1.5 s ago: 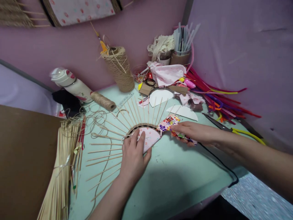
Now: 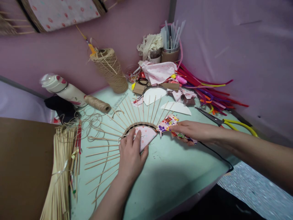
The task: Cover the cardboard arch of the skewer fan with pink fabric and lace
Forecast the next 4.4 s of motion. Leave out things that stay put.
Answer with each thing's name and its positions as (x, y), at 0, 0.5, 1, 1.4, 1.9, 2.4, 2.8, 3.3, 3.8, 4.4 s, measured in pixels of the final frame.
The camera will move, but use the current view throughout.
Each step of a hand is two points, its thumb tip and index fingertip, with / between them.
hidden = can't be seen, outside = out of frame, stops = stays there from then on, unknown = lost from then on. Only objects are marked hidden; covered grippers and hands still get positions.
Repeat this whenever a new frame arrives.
floral-patterned hot glue gun: (176, 128) (177, 130) (178, 131) (184, 131) (193, 138) (198, 141) stops
left hand: (149, 144)/(145, 132) (149, 144)/(146, 131) (149, 144)/(145, 132) (149, 144)/(145, 131) (140, 133)/(147, 121) (143, 128)/(148, 115) (144, 120)/(143, 125) (147, 119)/(147, 123) (144, 124)/(146, 123) (142, 122)/(147, 121)
right hand: (170, 127)/(180, 136) (173, 128)/(183, 138) (174, 129)/(183, 138) (185, 137)/(194, 146) (199, 141)/(200, 127) (157, 127)/(157, 129) (166, 128)/(165, 131) (164, 131)/(165, 135) (164, 133)/(164, 136) (161, 133)/(160, 132)

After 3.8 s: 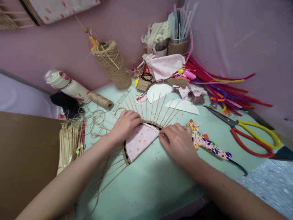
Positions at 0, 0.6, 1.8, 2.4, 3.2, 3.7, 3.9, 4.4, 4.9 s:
thin white lace strip: (145, 124) (145, 123) (155, 126) (155, 126) (157, 127) (157, 127) (151, 122) (150, 124) (146, 125)
left hand: (146, 122)/(148, 121) (144, 120)/(150, 119) (154, 126)/(163, 119) (152, 128)/(165, 121) (152, 130)/(167, 124) (156, 130)/(168, 126) (148, 122)/(162, 116) (146, 123)/(159, 117) (147, 122)/(156, 117)
right hand: (167, 133)/(167, 136) (164, 133)/(163, 131) (170, 134)/(164, 128) (169, 135)/(164, 127) (175, 131)/(172, 126) (175, 132)/(173, 127) (175, 133)/(171, 128) (172, 134)/(168, 129) (161, 128)/(156, 124)

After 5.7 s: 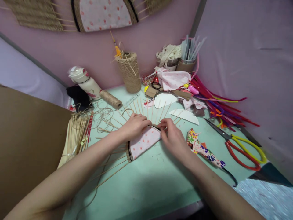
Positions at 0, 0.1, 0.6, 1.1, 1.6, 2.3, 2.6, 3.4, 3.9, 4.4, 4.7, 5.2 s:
thin white lace strip: (151, 126) (151, 126) (153, 128) (156, 129) (159, 127) (142, 120) (140, 120) (159, 131) (155, 128) (152, 126) (146, 124) (148, 127)
left hand: (152, 125)/(155, 126) (152, 125)/(154, 127) (152, 127)/(161, 123) (155, 130)/(160, 129) (153, 128)/(163, 125) (167, 133)/(169, 135) (167, 134)/(168, 136) (159, 131)/(164, 131) (154, 128)/(160, 128) (152, 126)/(157, 126) (144, 122)/(147, 124) (153, 124)/(150, 125)
right hand: (169, 129)/(165, 123) (167, 131)/(163, 124) (167, 133)/(162, 126) (169, 140)/(162, 131) (180, 140)/(175, 130) (181, 135)/(175, 127) (179, 136)/(170, 134) (178, 137)/(170, 135) (177, 137)/(170, 134) (177, 138)/(170, 135) (176, 139)/(170, 132) (206, 158)/(210, 145)

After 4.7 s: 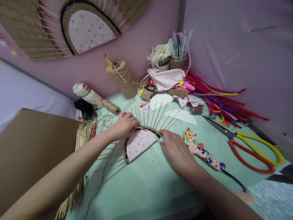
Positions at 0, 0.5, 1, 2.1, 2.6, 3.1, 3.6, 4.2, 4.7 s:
floral-patterned hot glue gun: (201, 152) (198, 150) (198, 144) (161, 132) (160, 132) (161, 131) (159, 130) (157, 129) (153, 129)
thin white lace strip: (141, 128) (144, 131) (146, 129) (149, 132) (149, 132) (149, 132) (147, 131) hidden hidden
left hand: (140, 126)/(143, 128) (148, 128)/(145, 129) (149, 125)/(149, 126) (148, 125)/(150, 126) (148, 125)/(149, 126) (148, 125)/(149, 127) stops
right hand: (170, 141)/(165, 134) (202, 161)/(208, 146) (199, 151)/(202, 153) (155, 133)/(170, 143) (154, 134)/(171, 142) (155, 133)/(170, 140) (153, 132)/(169, 140) (150, 131)/(166, 138) (143, 132)/(161, 138)

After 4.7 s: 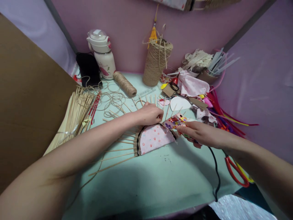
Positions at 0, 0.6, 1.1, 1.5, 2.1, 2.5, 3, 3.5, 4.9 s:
floral-patterned hot glue gun: (180, 125) (176, 123) (171, 123) (206, 139) (199, 154) (204, 161) stops
thin white lace strip: hidden hidden hidden (157, 122) (159, 123) (160, 123) (168, 125) (166, 121) (171, 119)
left hand: (165, 119)/(164, 120) (164, 119)/(163, 120) (161, 117)/(162, 119) (160, 119)/(162, 120) (159, 120)/(158, 123) (156, 124)/(157, 124) (165, 125)/(167, 127) (160, 121)/(169, 117) (163, 120)/(178, 105)
right hand: (178, 126)/(188, 137) (174, 124)/(185, 134) (170, 124)/(182, 134) (209, 146)/(209, 145) (203, 155)/(203, 145) (175, 133)/(171, 127) (175, 131)/(170, 130) (180, 131)/(176, 125) (183, 136)/(181, 125)

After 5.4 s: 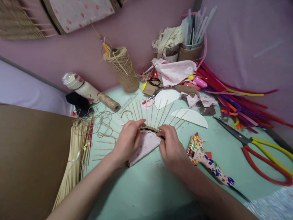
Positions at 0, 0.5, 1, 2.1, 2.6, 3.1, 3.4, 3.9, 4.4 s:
thin white lace strip: (145, 131) (138, 133) (137, 136) (139, 137) (141, 136) (141, 136) (135, 138) (135, 138) (129, 140)
left hand: (143, 130)/(149, 121) (169, 162)/(171, 151) (140, 136)/(140, 125) (147, 138)/(145, 122) (147, 138)/(146, 121) (148, 139)/(146, 121) (138, 140)/(134, 125) (141, 156)/(140, 144) (132, 140)/(137, 131)
right hand: (170, 141)/(163, 129) (168, 148)/(165, 129) (163, 139)/(157, 127) (158, 139)/(147, 129) (159, 139)/(148, 129) (155, 138)/(146, 129) (172, 132)/(171, 121) (166, 144)/(160, 134) (155, 145)/(147, 136)

